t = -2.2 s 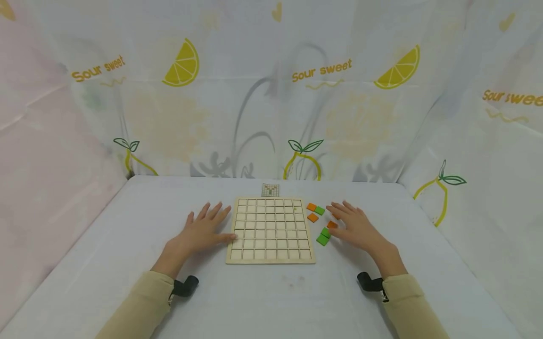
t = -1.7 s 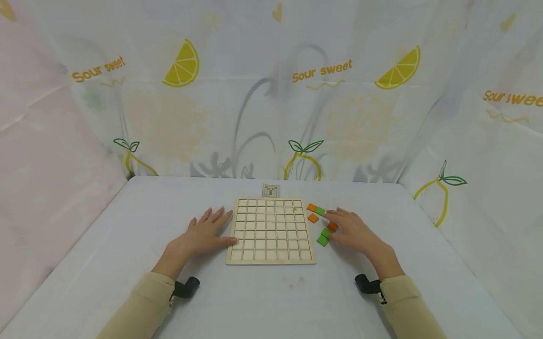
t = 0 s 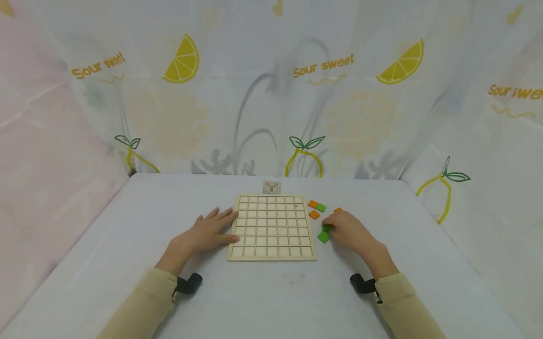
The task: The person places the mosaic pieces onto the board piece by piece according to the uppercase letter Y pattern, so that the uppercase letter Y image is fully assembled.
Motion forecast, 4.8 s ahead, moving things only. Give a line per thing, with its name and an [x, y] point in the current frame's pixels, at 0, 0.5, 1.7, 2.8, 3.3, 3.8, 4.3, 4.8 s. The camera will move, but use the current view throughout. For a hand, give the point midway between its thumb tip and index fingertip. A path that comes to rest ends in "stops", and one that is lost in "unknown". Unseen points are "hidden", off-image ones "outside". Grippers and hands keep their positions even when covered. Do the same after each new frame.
green square mosaic tile: [327, 229] [327, 228] [326, 227] [315, 221] [309, 221] [302, 224] [294, 226] [285, 229]
right hand: [323, 230] [322, 231] [324, 232] [309, 223] [304, 225] [296, 228] [289, 230] [279, 233]

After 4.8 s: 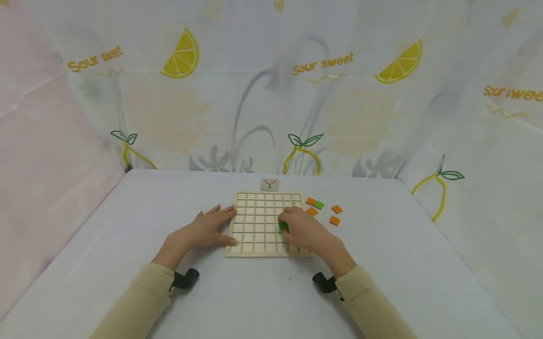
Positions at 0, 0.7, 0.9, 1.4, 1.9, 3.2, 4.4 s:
green square mosaic tile: [283, 226] [275, 232] [273, 233] [272, 235] stops
right hand: [278, 229] [269, 235] [268, 237] [267, 239] [266, 240] [267, 240] [283, 234]

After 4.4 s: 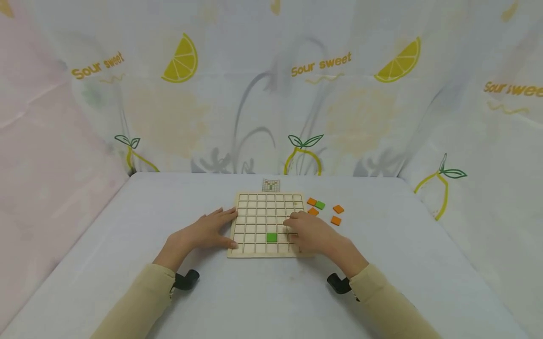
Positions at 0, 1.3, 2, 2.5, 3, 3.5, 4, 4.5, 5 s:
right hand: [283, 234] [317, 235] [320, 239] [319, 241] [319, 241] [319, 241] [319, 241] [318, 237] [314, 235]

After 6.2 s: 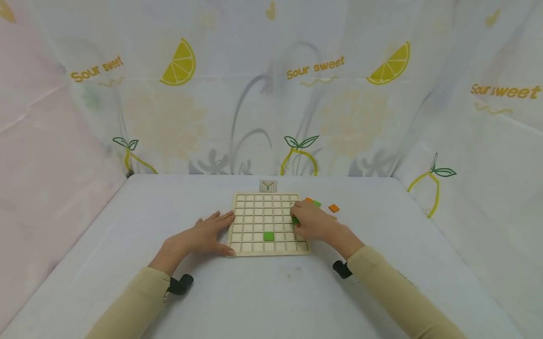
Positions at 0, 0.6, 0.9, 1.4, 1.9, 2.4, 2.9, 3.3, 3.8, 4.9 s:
green square mosaic tile: [295, 220] [282, 222] [279, 222] [273, 223] [269, 226] stops
right hand: [291, 223] [278, 225] [274, 225] [269, 226] [265, 228] [264, 229] [263, 229] [262, 228] [266, 224] [282, 216]

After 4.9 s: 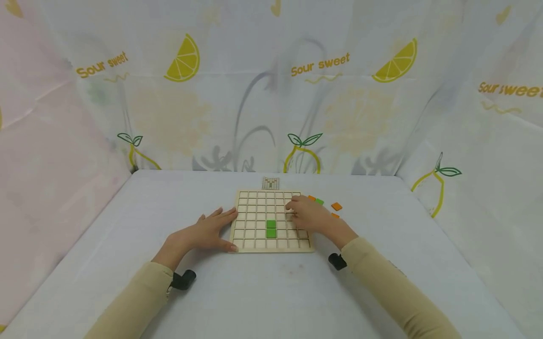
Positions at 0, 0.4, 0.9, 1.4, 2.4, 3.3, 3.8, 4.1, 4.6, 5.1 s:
green square mosaic tile: [319, 202] [319, 202] [319, 202] [319, 202] [320, 201] [322, 201] [313, 202] [307, 204] [296, 207] [288, 209]
right hand: [285, 214] [293, 209] [304, 204] [311, 201] [316, 205] [318, 205] [308, 205] [304, 207] [293, 210] [285, 212]

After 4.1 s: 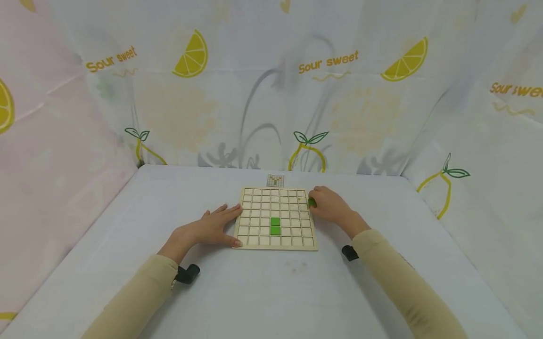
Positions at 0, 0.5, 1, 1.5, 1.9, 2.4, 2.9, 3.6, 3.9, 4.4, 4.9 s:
green square mosaic tile: [311, 202] [301, 205] [293, 207] [282, 209] [277, 212] stops
right hand: [309, 206] [297, 209] [289, 210] [278, 212] [274, 214] [272, 214] [274, 215] [288, 212] [294, 212] [304, 208] [310, 210]

